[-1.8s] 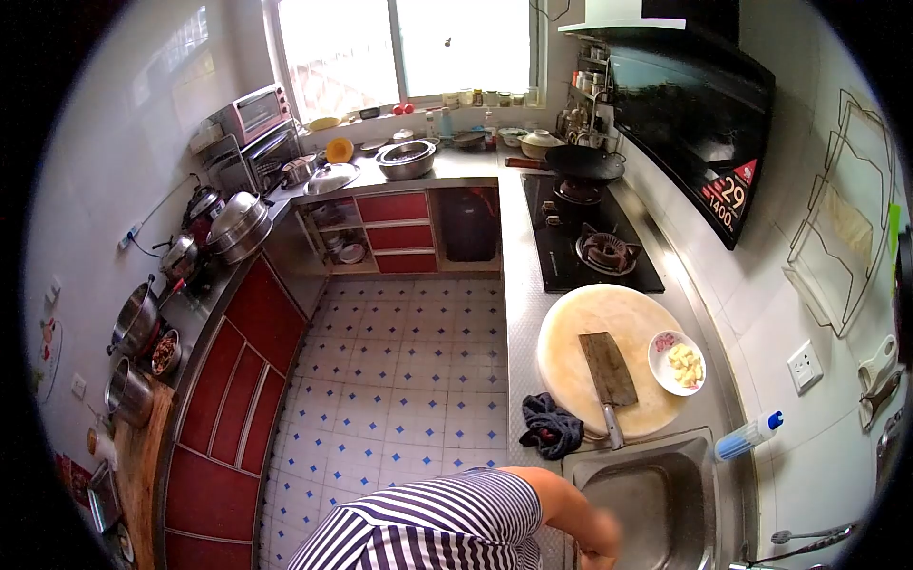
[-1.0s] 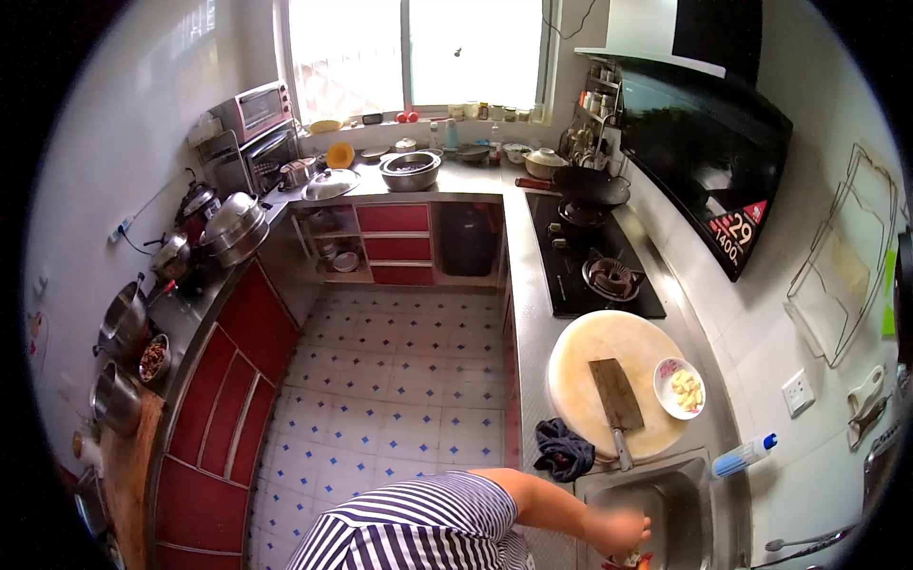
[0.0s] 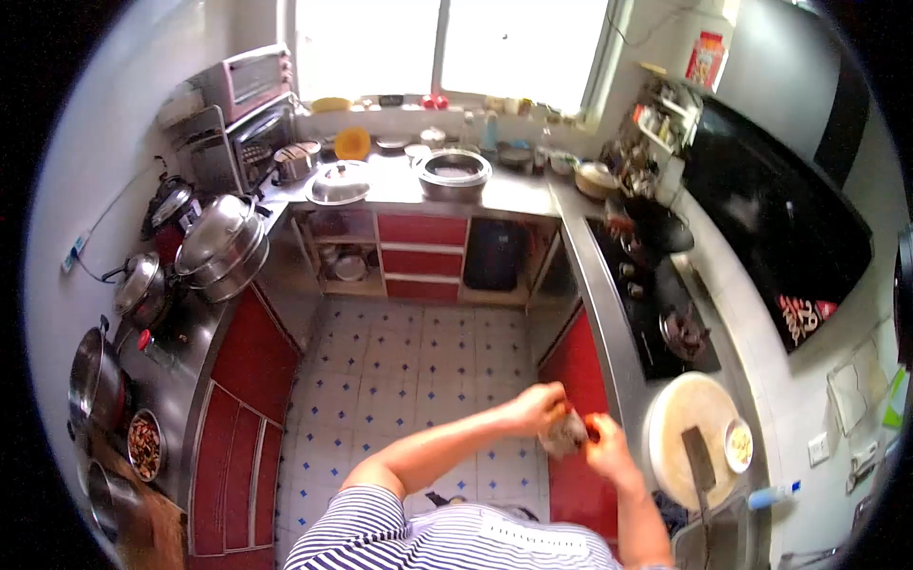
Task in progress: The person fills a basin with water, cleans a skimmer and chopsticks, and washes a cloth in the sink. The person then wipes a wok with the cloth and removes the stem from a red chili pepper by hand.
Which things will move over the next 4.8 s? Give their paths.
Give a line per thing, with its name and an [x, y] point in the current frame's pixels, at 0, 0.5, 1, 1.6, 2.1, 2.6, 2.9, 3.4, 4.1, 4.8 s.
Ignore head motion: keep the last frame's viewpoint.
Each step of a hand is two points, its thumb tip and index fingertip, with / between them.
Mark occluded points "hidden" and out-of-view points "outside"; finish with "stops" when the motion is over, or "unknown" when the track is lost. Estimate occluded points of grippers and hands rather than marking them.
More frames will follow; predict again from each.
beige cloth: [564, 435] [562, 331] [585, 341] [608, 317] [602, 274] [607, 250] [617, 240] [632, 209] [680, 179] [656, 230]
left hand: [565, 409]/[563, 406] [521, 325]/[508, 328] [598, 294]/[602, 279] [623, 263]/[628, 258] [623, 221]/[626, 214] [609, 180]/[614, 185] [606, 174]/[609, 170] [608, 124]/[612, 126] [640, 129]/[645, 126] [586, 216]/[590, 217]
right hand: [588, 435]/[587, 422] [625, 302]/[616, 298] [606, 270]/[609, 279] [644, 253]/[643, 258] [625, 210]/[622, 213] [626, 207]/[631, 213] [647, 194]/[647, 204] [696, 192]/[697, 195] [729, 194]/[729, 187] [671, 292]/[674, 287]

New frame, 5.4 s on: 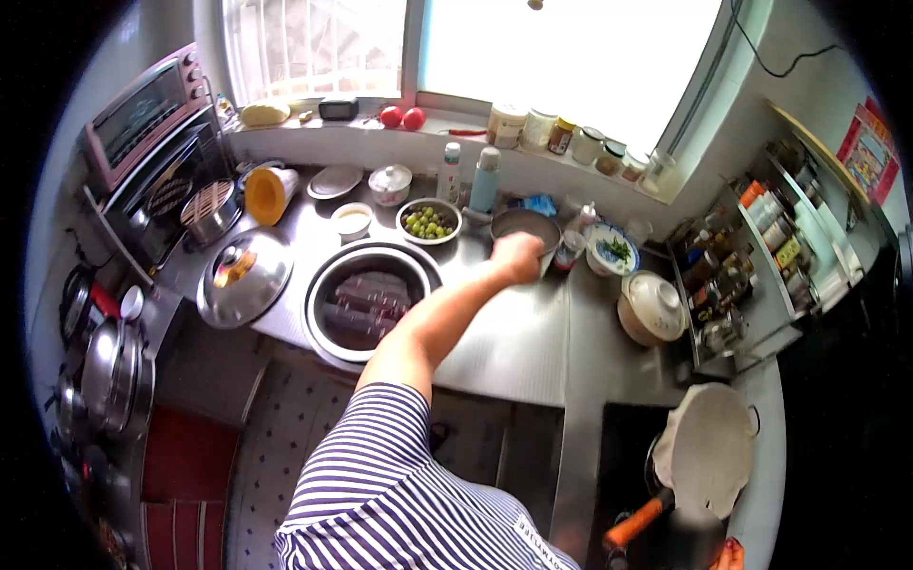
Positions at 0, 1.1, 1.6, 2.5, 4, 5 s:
red chili pepper: [465, 133] [475, 95] [715, 393] hidden hidden hidden
left hand: [529, 262]/[534, 258] [475, 116]/[473, 116] [652, 376]/[674, 376] unknown
right hand: [729, 546]/[730, 541] [669, 411]/[668, 407] [643, 486]/[658, 468] unknown

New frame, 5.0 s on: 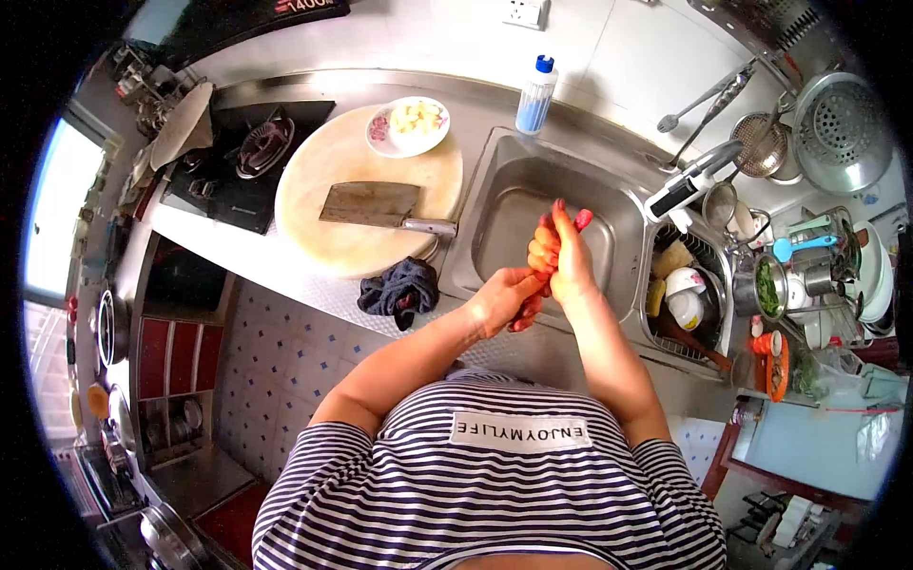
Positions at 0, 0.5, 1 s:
red chili pepper: [558, 251] [454, 262] [313, 192]
left hand: [545, 273]/[547, 294] [421, 283]/[423, 299] [302, 212]/[291, 207]
right hand: [560, 205]/[550, 230] [585, 159]/[573, 175] [403, 303]/[392, 278]

